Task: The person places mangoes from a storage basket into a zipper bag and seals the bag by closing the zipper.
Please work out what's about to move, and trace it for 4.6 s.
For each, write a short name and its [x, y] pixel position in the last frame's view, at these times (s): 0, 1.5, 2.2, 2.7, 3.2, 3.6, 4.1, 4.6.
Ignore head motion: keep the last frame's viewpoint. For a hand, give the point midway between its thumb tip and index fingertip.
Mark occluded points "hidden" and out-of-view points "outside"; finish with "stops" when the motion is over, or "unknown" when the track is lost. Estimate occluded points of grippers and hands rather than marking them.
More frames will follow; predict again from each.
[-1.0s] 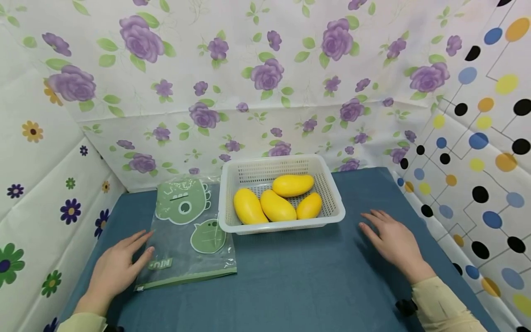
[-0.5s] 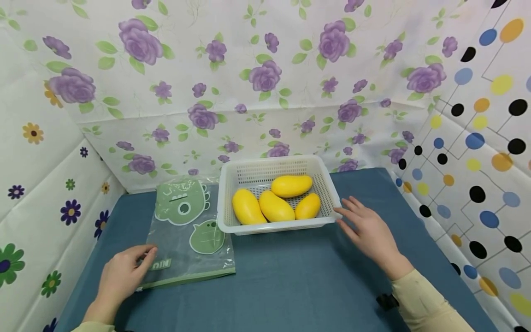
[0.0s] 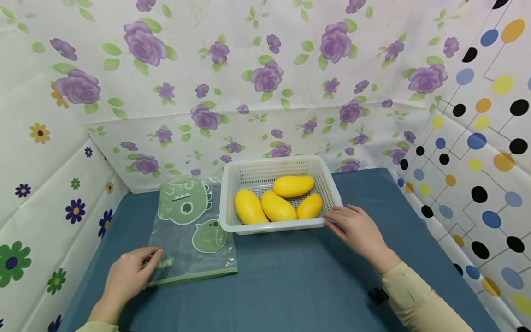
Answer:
white plastic basket: [282, 194] [321, 193] [344, 192] stops
yellow mango: [309, 207] [347, 205] [369, 205] stops
left hand: [165, 249] [173, 250] [173, 254] [174, 262] [169, 272] [166, 273] stops
right hand: [319, 220] [362, 219] [387, 217] [385, 216] [376, 211] [370, 213] [368, 214] [369, 217]

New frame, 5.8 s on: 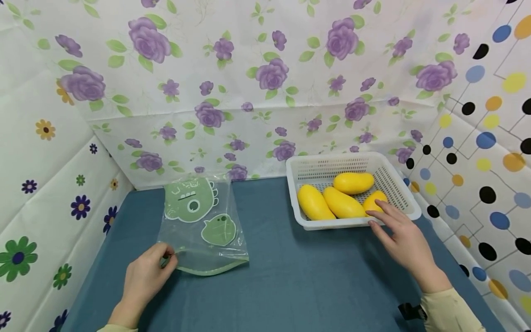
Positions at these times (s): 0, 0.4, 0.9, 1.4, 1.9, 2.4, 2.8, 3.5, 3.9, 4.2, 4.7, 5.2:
left hand: [174, 254] [175, 252] [171, 257] [165, 262] [163, 257] [165, 253] [167, 259] [172, 257] [177, 258] [176, 260] stops
right hand: [362, 218] [362, 217] [359, 215] [357, 215] [358, 214] [360, 214] [364, 206] [366, 200] stops

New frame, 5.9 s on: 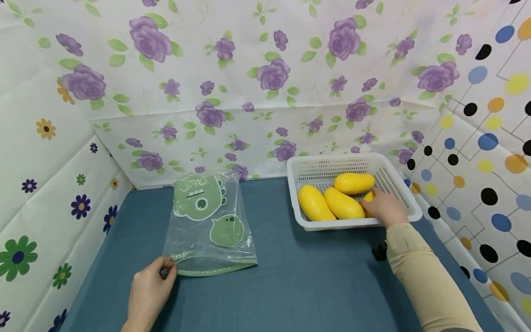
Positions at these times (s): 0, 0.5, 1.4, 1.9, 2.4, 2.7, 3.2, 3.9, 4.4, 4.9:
yellow mango: [372, 203] [370, 202] [370, 202] [369, 202] [369, 201] [369, 199] [371, 196] [374, 189] [372, 189] [357, 191]
right hand: [360, 193] [360, 193] [358, 194] [358, 195] [359, 195] [361, 192] [364, 188] [371, 181] [368, 181] [353, 183]

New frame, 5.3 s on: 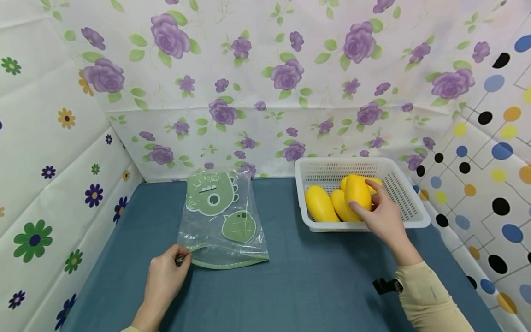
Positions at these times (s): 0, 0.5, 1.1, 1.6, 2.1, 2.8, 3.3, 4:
yellow mango: [358, 196] [349, 201] [330, 208] [304, 222] [272, 245] [236, 268] [232, 266] [229, 262]
left hand: [189, 253] [190, 251] [192, 251] [193, 253] [192, 253] [198, 250] [200, 250] [202, 252]
right hand: [353, 189] [343, 193] [323, 203] [297, 219] [266, 240] [232, 264] [228, 262] [226, 258]

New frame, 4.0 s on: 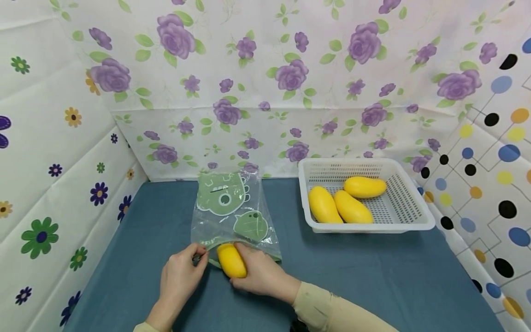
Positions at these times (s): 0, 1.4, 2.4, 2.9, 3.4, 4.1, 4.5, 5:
yellow mango: [232, 262] [220, 245] [218, 232] [213, 212] stops
right hand: [229, 258] [217, 254] [220, 246] [212, 226] [213, 228] [216, 246] [218, 255] [228, 247]

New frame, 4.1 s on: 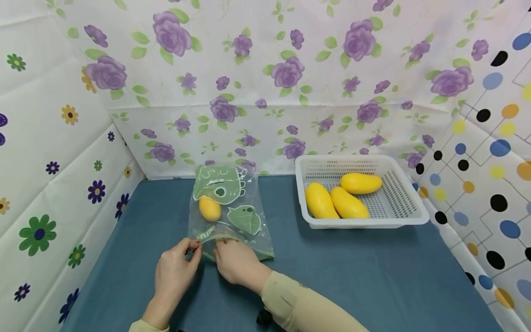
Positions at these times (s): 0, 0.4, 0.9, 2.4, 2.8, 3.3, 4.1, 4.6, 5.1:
right hand: [214, 242] [216, 251] [226, 243] [268, 218] [293, 205] [324, 197] [349, 195] [349, 201] [347, 204]

